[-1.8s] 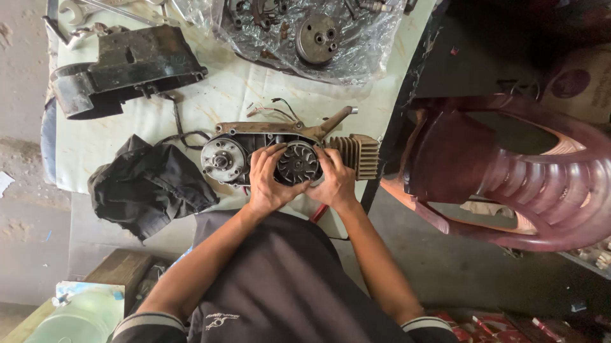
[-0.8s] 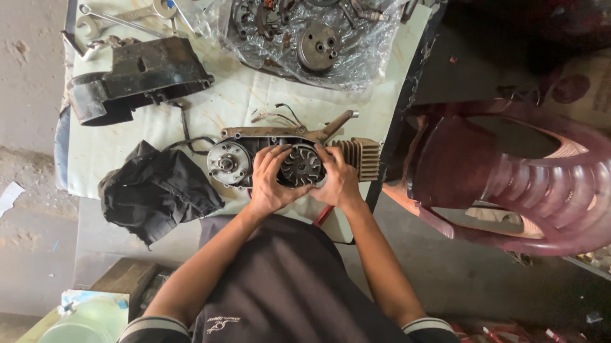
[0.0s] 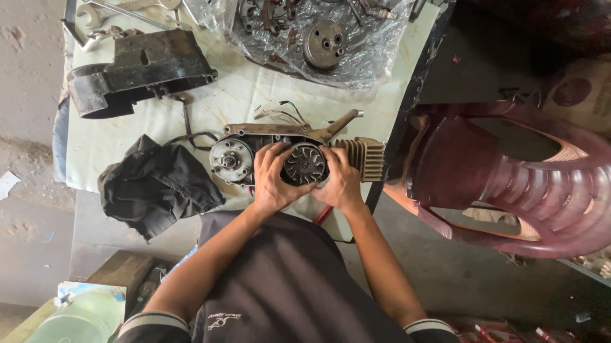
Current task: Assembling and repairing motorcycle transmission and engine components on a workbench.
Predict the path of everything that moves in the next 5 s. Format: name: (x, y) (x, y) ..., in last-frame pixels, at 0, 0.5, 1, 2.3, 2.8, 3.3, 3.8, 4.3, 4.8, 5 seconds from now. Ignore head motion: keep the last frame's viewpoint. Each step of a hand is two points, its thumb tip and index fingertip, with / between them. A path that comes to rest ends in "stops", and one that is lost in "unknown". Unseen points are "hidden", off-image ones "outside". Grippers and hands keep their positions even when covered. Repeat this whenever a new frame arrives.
right hand: (314, 182)/(323, 146) (315, 180)/(324, 148) (311, 181)/(324, 147) (311, 181)/(326, 150) (306, 180)/(328, 151) (309, 181)/(328, 152) (308, 177)/(327, 153) (303, 179)/(323, 155) (314, 184)/(334, 160) (338, 184)/(345, 167)

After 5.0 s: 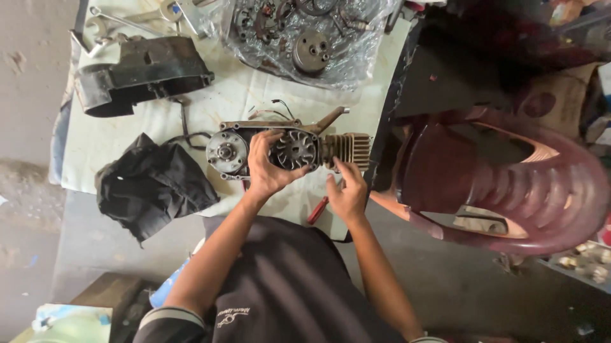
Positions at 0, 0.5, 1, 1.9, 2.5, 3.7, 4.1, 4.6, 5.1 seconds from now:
round finned metal flywheel fan: (295, 151) (276, 175) (281, 181) (280, 178) (283, 176) (307, 159) stops
left hand: (307, 164)/(281, 136) (291, 188)/(259, 163) (294, 194)/(265, 168) (293, 192)/(264, 165) (296, 189)/(267, 163) (316, 176)/(296, 143) stops
right hand: (330, 176)/(336, 159) (328, 156)/(327, 149) (319, 152)/(319, 148) (311, 151)/(313, 144) (315, 156)/(318, 145) (337, 157)/(342, 148) (337, 158)/(340, 148) (332, 160)/(335, 151) (328, 160)/(328, 149)

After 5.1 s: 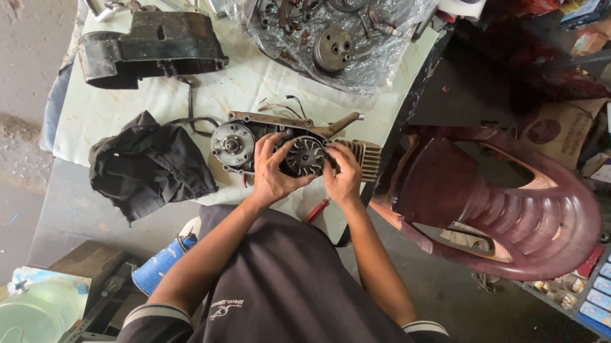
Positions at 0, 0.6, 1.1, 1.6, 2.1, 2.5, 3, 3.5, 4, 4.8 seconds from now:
round finned metal flywheel fan: (305, 157) (283, 151) stops
left hand: (311, 175)/(294, 140) (295, 167)/(272, 133) (295, 169)/(272, 135) stops
right hand: (326, 160)/(327, 149) (317, 160)/(318, 150) (315, 152)/(316, 145) (318, 155)/(316, 148) (316, 155)/(319, 138) (315, 155)/(318, 134) (315, 155)/(320, 133) (317, 155)/(316, 142) (318, 154)/(316, 149) (318, 156)/(315, 149)

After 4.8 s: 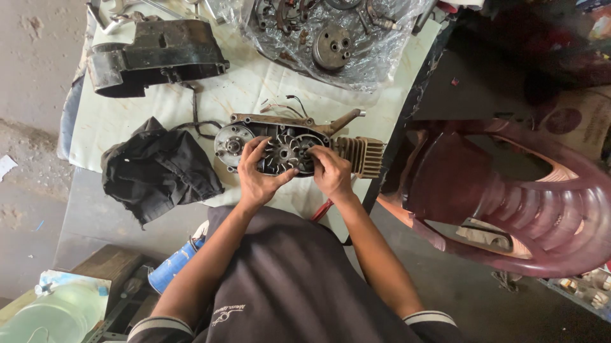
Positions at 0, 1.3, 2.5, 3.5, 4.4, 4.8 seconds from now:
round finned metal flywheel fan: (284, 154) (289, 156) (305, 155) stops
left hand: (295, 171)/(271, 140) (299, 174)/(275, 140) (312, 172)/(295, 138) (312, 173)/(295, 137) (311, 174)/(295, 137) (306, 177)/(293, 136)
right hand: (317, 156)/(313, 149) (316, 163)/(322, 149) (335, 159)/(337, 147) (328, 163)/(328, 149) (326, 158)/(327, 154) (319, 156)/(322, 153)

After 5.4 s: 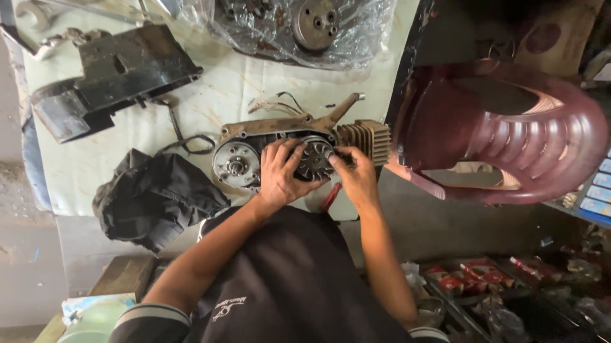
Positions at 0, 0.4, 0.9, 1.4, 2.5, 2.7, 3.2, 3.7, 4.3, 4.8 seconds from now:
round finned metal flywheel fan: (314, 160) (313, 156) (313, 145) (315, 148) (316, 160) (316, 159) (321, 158) stops
left hand: (323, 178)/(305, 144) (317, 181)/(303, 137) (303, 144)/(300, 123) (306, 146)/(310, 122) (313, 180)/(310, 140) (313, 180)/(311, 139) (313, 180)/(312, 139) (313, 180)/(313, 139) (314, 178)/(312, 133) (313, 182)/(321, 137)
right hand: (332, 158)/(334, 151) (329, 156)/(335, 150) (326, 158)/(337, 148) (328, 158)/(337, 146) (337, 136)/(348, 154) (331, 137)/(340, 155) (324, 175)/(327, 174) (365, 153)/(367, 170) (348, 145)/(348, 132) (322, 181)/(337, 142)

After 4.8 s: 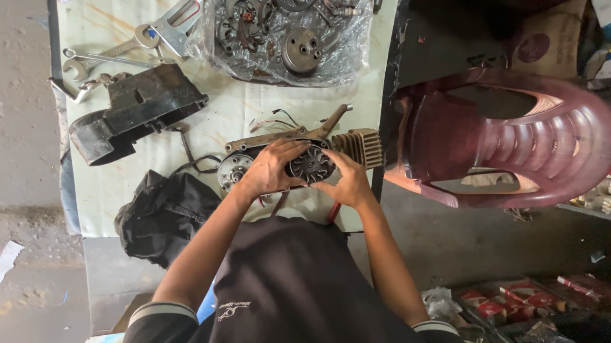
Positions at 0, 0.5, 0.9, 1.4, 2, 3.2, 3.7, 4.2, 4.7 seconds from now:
round finned metal flywheel fan: (311, 165) (312, 166) (310, 158) (304, 149) (295, 152) (295, 139) (295, 137) (288, 133) (283, 132)
large silver open-ended wrench: (112, 53) (112, 53) (112, 53) (112, 53) (112, 53) (155, 9) (324, 122) (330, 166) (328, 155)
left hand: (304, 186)/(307, 144) (306, 189)/(309, 145) (304, 180)/(295, 139) (308, 170)/(288, 135) (312, 166)/(295, 134) (302, 160)/(287, 122) (299, 157)/(280, 120) (297, 153)/(271, 118) (297, 150)/(266, 118)
right hand: (313, 186)/(323, 149) (314, 191)/(328, 155) (344, 180)/(343, 178) (325, 153)/(319, 150) (160, 59)/(158, 54) (177, 15)/(177, 6) (314, 138)/(315, 132) (341, 169)/(332, 166) (321, 147)/(320, 132)

